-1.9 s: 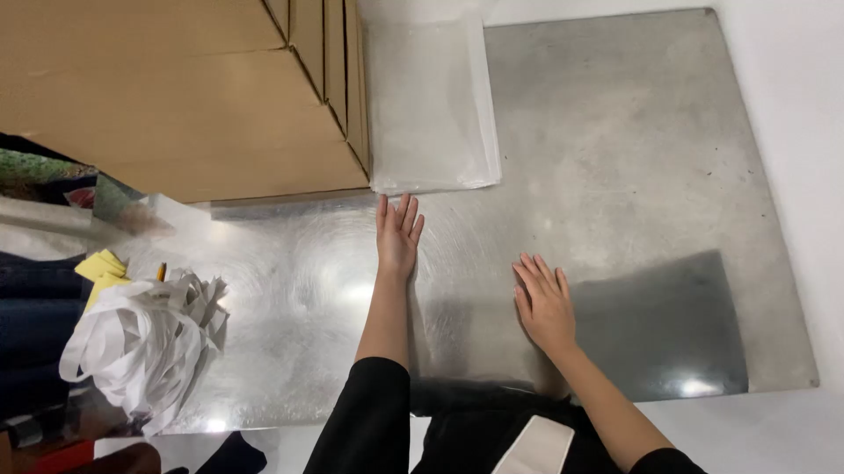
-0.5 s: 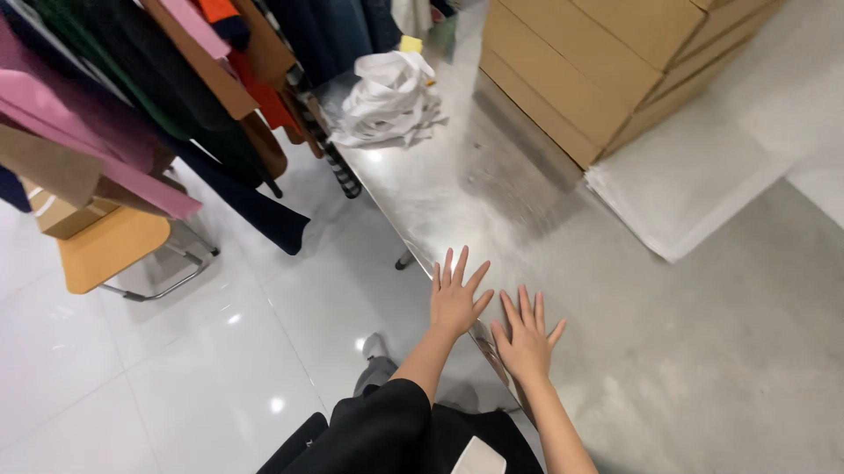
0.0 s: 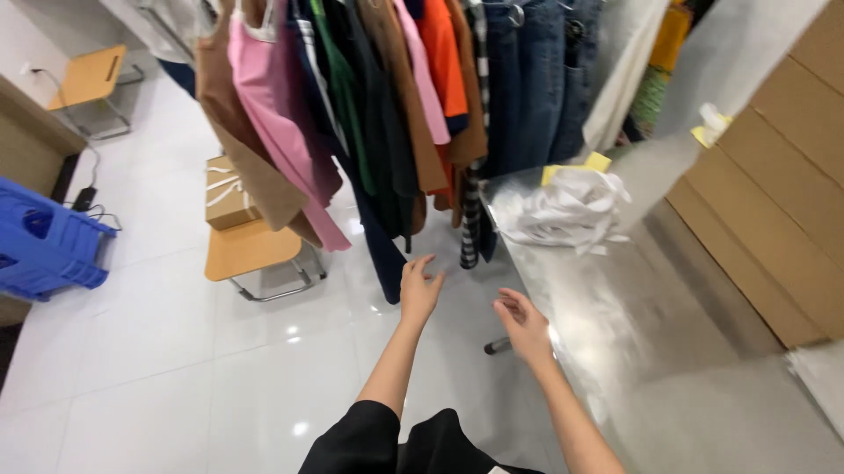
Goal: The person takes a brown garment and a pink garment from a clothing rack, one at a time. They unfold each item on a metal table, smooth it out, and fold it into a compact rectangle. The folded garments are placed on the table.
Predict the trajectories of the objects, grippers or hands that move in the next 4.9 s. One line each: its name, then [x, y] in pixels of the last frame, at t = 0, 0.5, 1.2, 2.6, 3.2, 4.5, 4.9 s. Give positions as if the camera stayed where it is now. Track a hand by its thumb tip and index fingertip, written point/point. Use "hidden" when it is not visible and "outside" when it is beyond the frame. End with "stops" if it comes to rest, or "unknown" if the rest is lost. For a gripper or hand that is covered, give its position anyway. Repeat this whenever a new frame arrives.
brown T-shirt: [406, 105] [406, 105] [414, 108] [385, 123] [393, 162] [464, 295] [538, 377]
left hand: [442, 272]/[433, 255] [367, 139]/[370, 173] [404, 7]/outside [380, 58]/[374, 63] [367, 37]/[369, 39] [417, 225]/[412, 205] [460, 361]/[473, 337]
right hand: [493, 304]/[499, 289] [439, 149]/[440, 160] outside outside outside [448, 217]/[445, 211] [551, 309]/[549, 297]

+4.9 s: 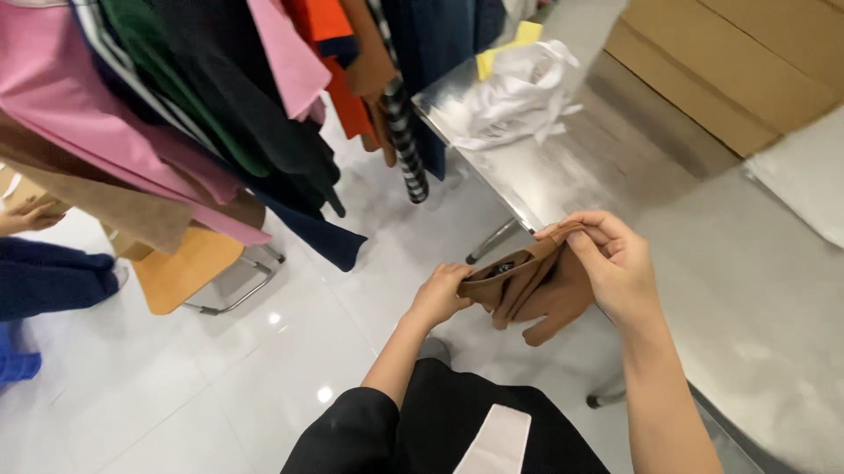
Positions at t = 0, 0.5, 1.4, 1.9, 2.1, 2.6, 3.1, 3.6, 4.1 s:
brown T-shirt: [541, 283] [707, 387] [679, 435] [653, 443] [634, 438] [662, 450] outside outside outside
left hand: [471, 307]/[474, 277] [559, 331]/[550, 321] [596, 340]/[589, 339] [688, 417]/[689, 400] [694, 447]/[700, 414] [659, 427]/[699, 436] [629, 457]/[628, 449] outside outside
right hand: [567, 230]/[559, 218] [825, 376]/[821, 356] outside [675, 413]/[666, 406] [676, 427]/[668, 419] [672, 439]/[709, 415] outside outside outside

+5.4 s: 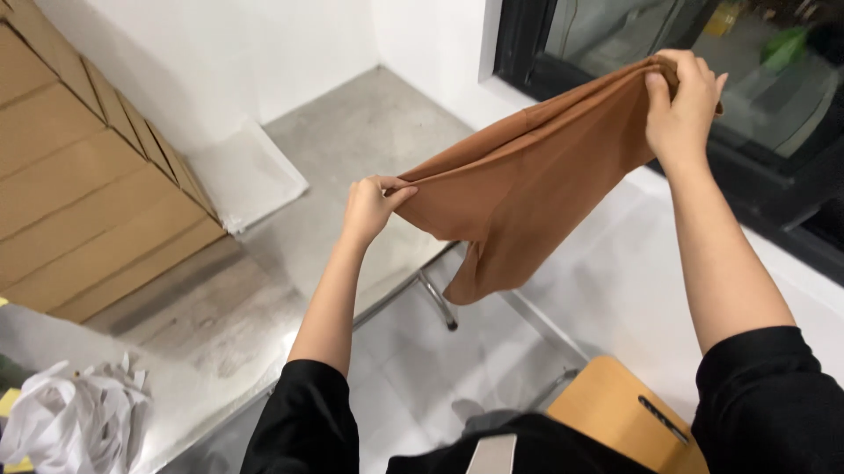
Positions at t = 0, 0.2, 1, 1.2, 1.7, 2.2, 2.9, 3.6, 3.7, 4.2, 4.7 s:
brown T-shirt: [541, 178] [535, 147] [444, 77] [410, 44] outside [338, 67] [349, 201] [351, 223] [356, 218] [353, 211] [336, 239]
left hand: [413, 190]/[414, 191] [395, 147]/[392, 153] [254, 12]/[261, 21] outside/[237, 8] outside [227, 77]/[229, 73] [270, 258]/[244, 238] [283, 329]/[271, 335] [289, 333]/[267, 347] [275, 332]/[277, 343] [217, 364]/[217, 381]
right hand: [658, 74]/[652, 60] [672, 3]/outside outside outside outside [393, 98]/[383, 96] [339, 322]/[334, 314] [402, 168]/[402, 162] [404, 160]/[404, 151] [407, 160]/[415, 147] [432, 183]/[436, 170]

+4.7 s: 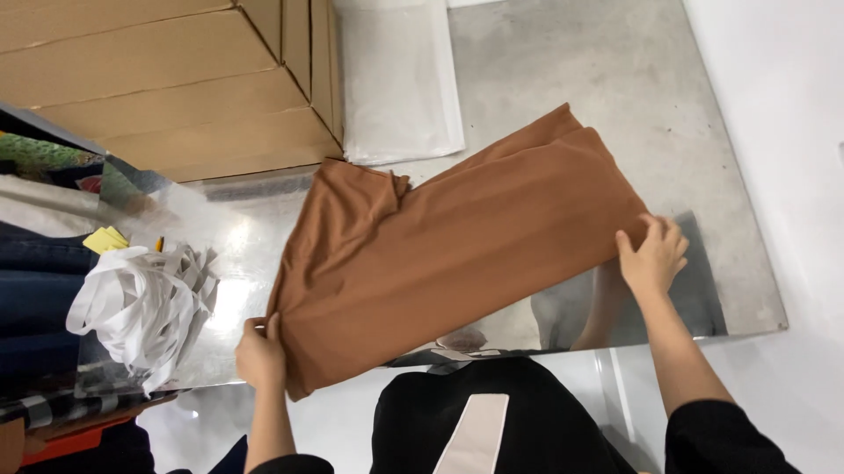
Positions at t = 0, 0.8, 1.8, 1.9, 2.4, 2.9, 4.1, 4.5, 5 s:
brown T-shirt: [455, 244] [475, 273] [498, 248] [496, 250] [490, 261] [492, 267] [472, 294] [453, 277] [433, 283]
left hand: [273, 314]/[268, 327] [361, 252]/[350, 246] [452, 201]/[444, 200] [449, 200]/[440, 198] [451, 210]/[446, 199] [464, 259]/[457, 231] [301, 320]/[285, 319] [298, 310]/[282, 307] [303, 273]/[299, 277]
right hand: [620, 235]/[640, 219] [656, 251]/[676, 237] [617, 144]/[619, 141] [611, 138]/[615, 136] [643, 205]/[655, 216] [662, 296]/[675, 316] [413, 199]/[422, 193] [417, 179]/[407, 170] [367, 199]/[373, 178]

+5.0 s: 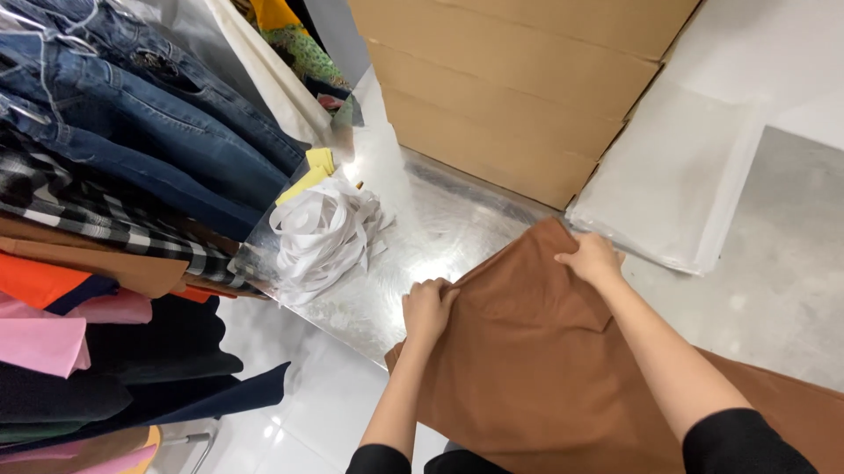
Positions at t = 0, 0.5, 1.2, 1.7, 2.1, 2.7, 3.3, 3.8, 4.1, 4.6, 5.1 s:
brown T-shirt: [580, 388] [604, 398] [611, 434] [620, 440] [614, 424] [636, 411] [606, 401] [607, 418] [614, 422] [622, 417] [623, 421]
left hand: [458, 291]/[450, 290] [585, 314]/[582, 302] [460, 322]/[450, 311] [444, 318]/[427, 304] [442, 316]/[430, 289] [444, 282]/[432, 285] [420, 296]/[426, 274] [448, 300]/[462, 301] [464, 291]/[477, 299] [459, 322]/[473, 322] [496, 350]/[501, 352]
right hand: [556, 259]/[570, 240] [574, 245]/[582, 234] [556, 452]/[545, 438] [612, 387]/[616, 372] [595, 322]/[624, 304] [601, 336]/[632, 313] [385, 348]/[434, 320] [444, 385]/[476, 387] [447, 393]/[461, 384] [467, 426]/[479, 416] [461, 459]/[489, 453]

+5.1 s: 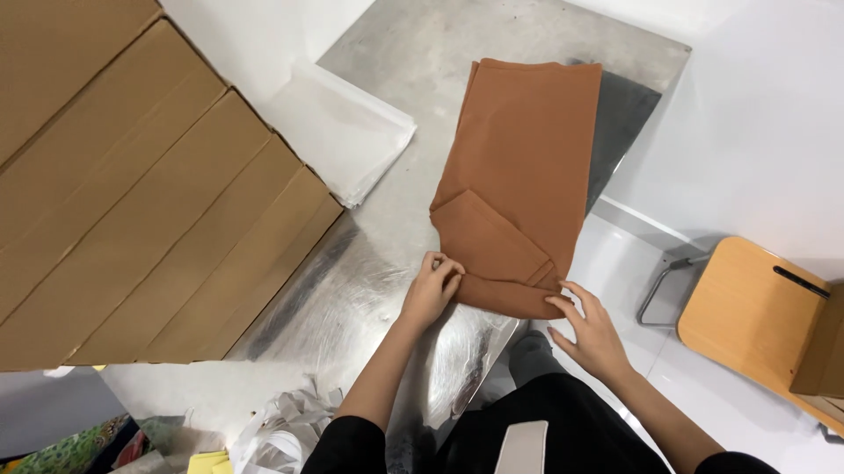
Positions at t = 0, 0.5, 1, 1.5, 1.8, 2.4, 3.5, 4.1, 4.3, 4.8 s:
brown T-shirt: [517, 187] [516, 187] [502, 191] [503, 187] [502, 183] [509, 165] [504, 161] [505, 154] [505, 152] [507, 137]
left hand: [458, 278]/[460, 273] [451, 297]/[458, 276] [442, 279]/[430, 259] [443, 271]/[437, 262] [443, 284]/[446, 265] [443, 219]/[434, 207] [465, 233]/[453, 223] [460, 198]/[449, 197] [499, 224]/[495, 198] [497, 192]/[493, 178]
right hand: [552, 326]/[545, 298] [546, 316]/[548, 295] [544, 299]/[548, 278] [541, 306]/[536, 285] [544, 302]/[534, 283] [553, 247]/[559, 227] [533, 233]/[533, 221] [512, 230]/[512, 204] [513, 216]/[511, 198] [505, 197]/[505, 174]

